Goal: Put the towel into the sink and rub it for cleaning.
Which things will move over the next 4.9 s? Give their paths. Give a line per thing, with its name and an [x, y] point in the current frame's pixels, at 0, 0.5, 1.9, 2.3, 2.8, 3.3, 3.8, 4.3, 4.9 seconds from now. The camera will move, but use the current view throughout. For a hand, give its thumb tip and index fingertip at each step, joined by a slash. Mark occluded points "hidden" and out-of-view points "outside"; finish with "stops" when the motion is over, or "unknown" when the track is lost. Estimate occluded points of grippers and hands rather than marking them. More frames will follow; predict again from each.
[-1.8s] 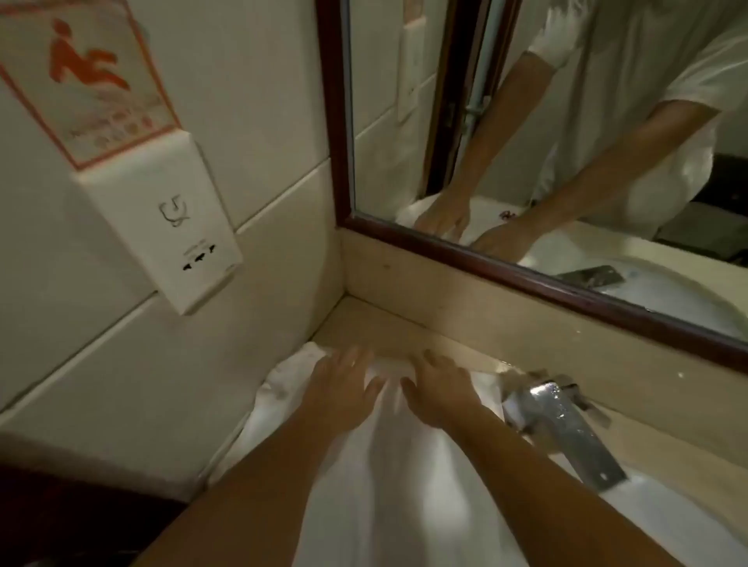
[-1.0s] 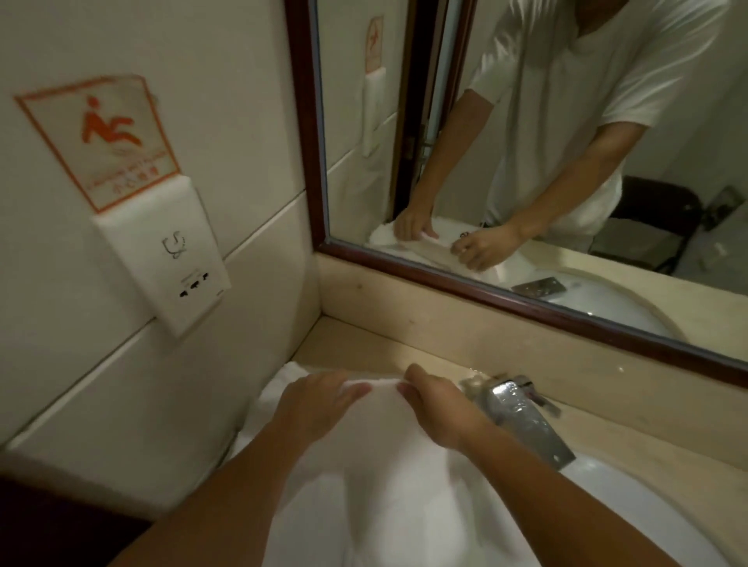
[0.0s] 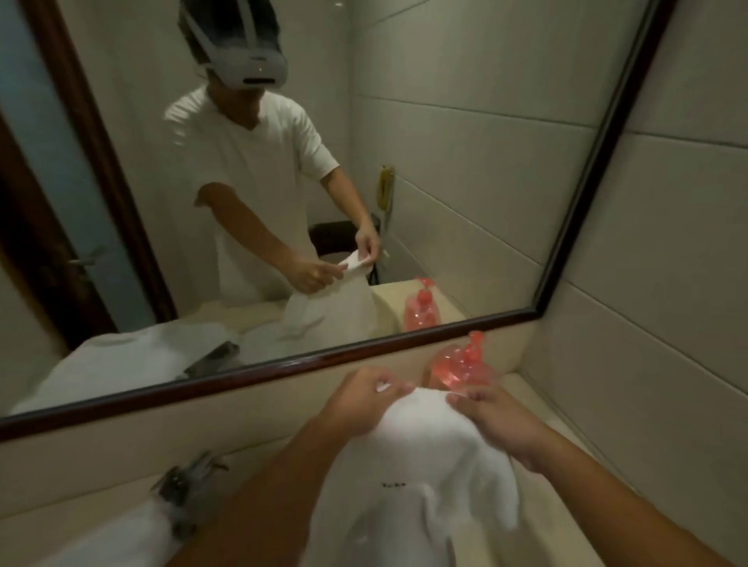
small white towel with red flower logo: [407, 479] [468, 414] [370, 527] outside outside outside outside outside outside
left hand: [413, 383]/[401, 399] [460, 338]/[456, 352] [363, 401]/[358, 419] [312, 474]/[312, 482] [304, 523]/[277, 528] [304, 518]/[305, 521] [292, 517]/[305, 524] [285, 517]/[299, 520] [297, 501]/[307, 515]
right hand: [445, 397]/[455, 419] [479, 321]/[477, 347] [397, 409]/[434, 431] [343, 473]/[372, 484] [349, 521]/[360, 488] [316, 503]/[311, 510] [317, 514]/[308, 526] [315, 506]/[310, 512] [325, 497]/[323, 496]

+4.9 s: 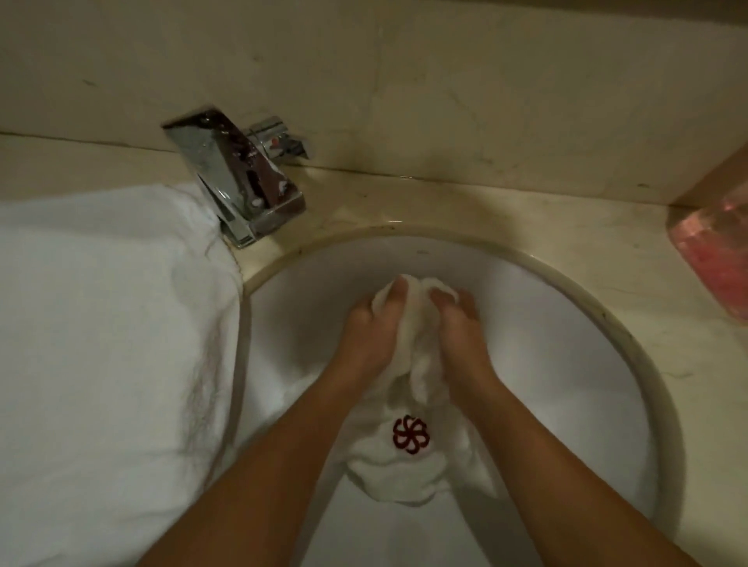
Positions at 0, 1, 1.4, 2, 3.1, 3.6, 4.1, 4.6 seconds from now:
small white towel with red flower logo: [406, 397] [404, 402] [400, 397] [413, 394] [421, 376] [413, 397] [416, 399] [394, 390]
left hand: [398, 275]/[406, 301] [377, 274]/[398, 313] [396, 304]/[370, 308] [409, 282]/[419, 307] [379, 293]/[379, 314] [405, 300]/[413, 317] [414, 309]/[425, 332] [385, 286]/[390, 309]
right hand: [439, 290]/[433, 288] [424, 293]/[403, 310] [417, 324]/[421, 323] [440, 276]/[423, 288] [474, 320]/[468, 301] [435, 291]/[426, 294] [429, 296]/[423, 299] [407, 319]/[399, 323]

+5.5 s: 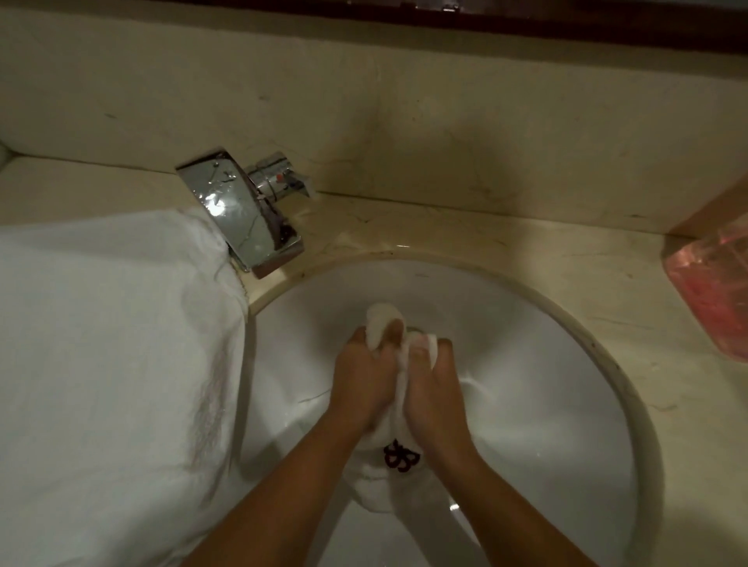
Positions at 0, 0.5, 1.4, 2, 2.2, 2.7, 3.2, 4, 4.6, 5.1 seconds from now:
small white towel with red flower logo: [392, 421] [399, 418] [392, 417] [394, 418] [395, 407] [397, 404] [396, 411] [397, 391] [404, 389] [401, 376]
left hand: [393, 316]/[396, 335] [388, 314]/[392, 335] [380, 315]/[387, 334] [389, 324]/[378, 343] [395, 360]/[356, 364] [398, 336]/[393, 337] [383, 322]/[396, 345] [379, 332]/[373, 360] [386, 325]/[397, 335] [377, 321]/[395, 343]
right hand: [424, 329]/[412, 334] [419, 323]/[408, 328] [406, 337]/[388, 349] [416, 313]/[409, 335] [398, 371]/[409, 385] [421, 333]/[426, 326] [419, 339]/[407, 343] [410, 341]/[411, 350] [419, 317]/[413, 322] [421, 323]/[411, 333]

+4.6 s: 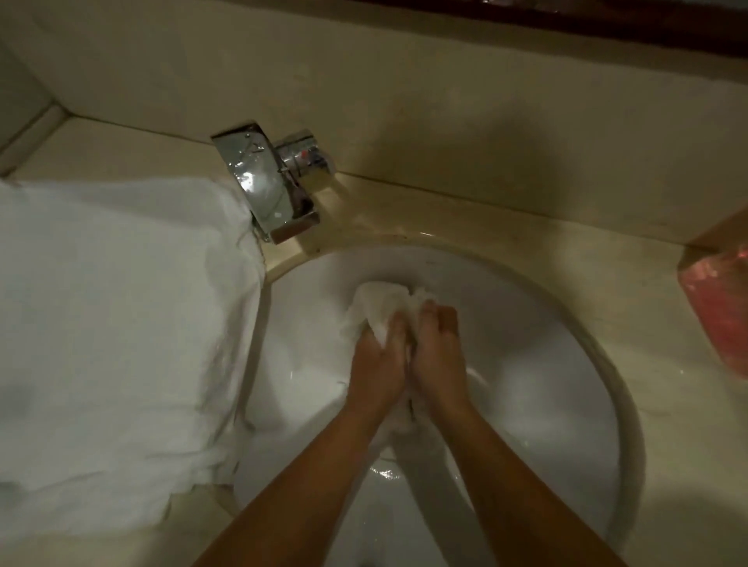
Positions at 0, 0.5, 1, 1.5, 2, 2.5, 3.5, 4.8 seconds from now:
small white towel with red flower logo: [403, 368] [402, 356] [396, 358] [418, 371] [409, 363] [398, 353] [393, 353] [405, 376]
left hand: [393, 307]/[402, 318] [384, 301]/[399, 325] [384, 298]/[385, 318] [389, 323]/[386, 347] [405, 314]/[404, 346] [393, 311]/[369, 294] [379, 301]/[372, 307] [407, 306]/[360, 296]
right hand: [424, 302]/[419, 307] [426, 308]/[416, 317] [428, 311]/[425, 313] [469, 330]/[473, 328] [434, 305]/[414, 316] [415, 312]/[422, 292] [414, 314]/[425, 288] [430, 315]/[462, 319]

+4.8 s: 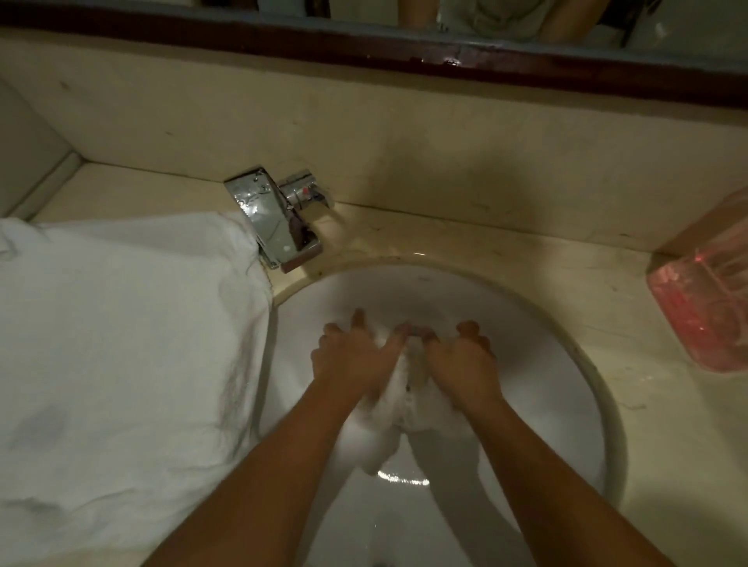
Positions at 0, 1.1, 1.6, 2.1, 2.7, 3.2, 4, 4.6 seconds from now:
small white towel with red flower logo: [406, 386] [454, 391] [437, 412] [435, 347] [443, 381] [435, 375] [404, 325] [435, 382]
left hand: [404, 321]/[359, 313] [400, 337]/[400, 349] [402, 242]/[383, 279] [445, 178]/[481, 258] [447, 235]/[488, 291] [429, 245]/[461, 261] [375, 80]/[366, 203] [414, 234]/[452, 285]
right hand: [426, 328]/[456, 330] [480, 295]/[485, 298] [499, 315]/[498, 304] [522, 184]/[497, 198] [495, 227]/[473, 246] [483, 273]/[445, 280] [492, 262]/[465, 281] [466, 243]/[444, 260]

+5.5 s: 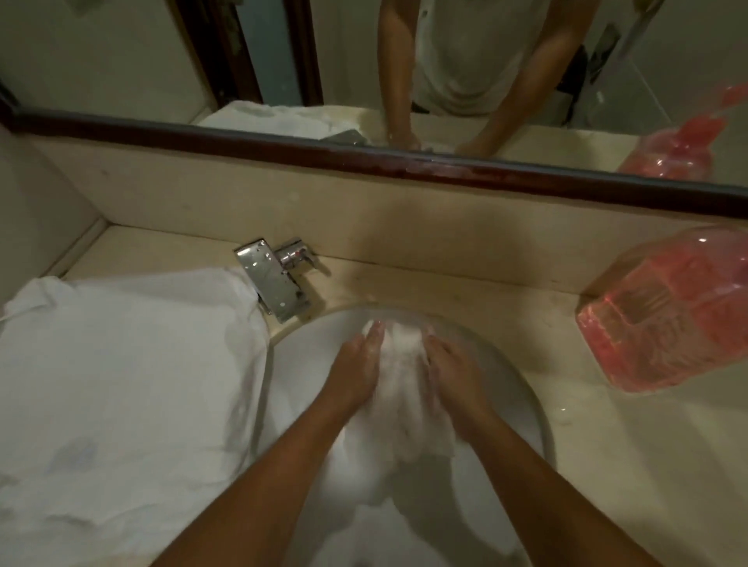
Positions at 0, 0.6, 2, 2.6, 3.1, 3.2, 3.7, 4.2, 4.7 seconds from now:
small white towel with red flower logo: [400, 397] [394, 407] [420, 393] [426, 400] [390, 414] [393, 414] [412, 386] stops
left hand: [380, 320]/[396, 354] [374, 350]/[378, 360] [402, 320]/[423, 348] [401, 332]/[426, 360] [370, 348]/[380, 368] [384, 365]/[385, 368] [359, 335]/[373, 343] [394, 336]/[398, 340] [400, 337]/[394, 333]
right hand: [421, 330]/[409, 355] [413, 360]/[415, 364] [432, 330]/[422, 338] [432, 333]/[417, 343] [392, 361]/[410, 363] [388, 367]/[410, 362] [457, 341]/[458, 331] [425, 320]/[412, 325] [436, 332]/[419, 332]

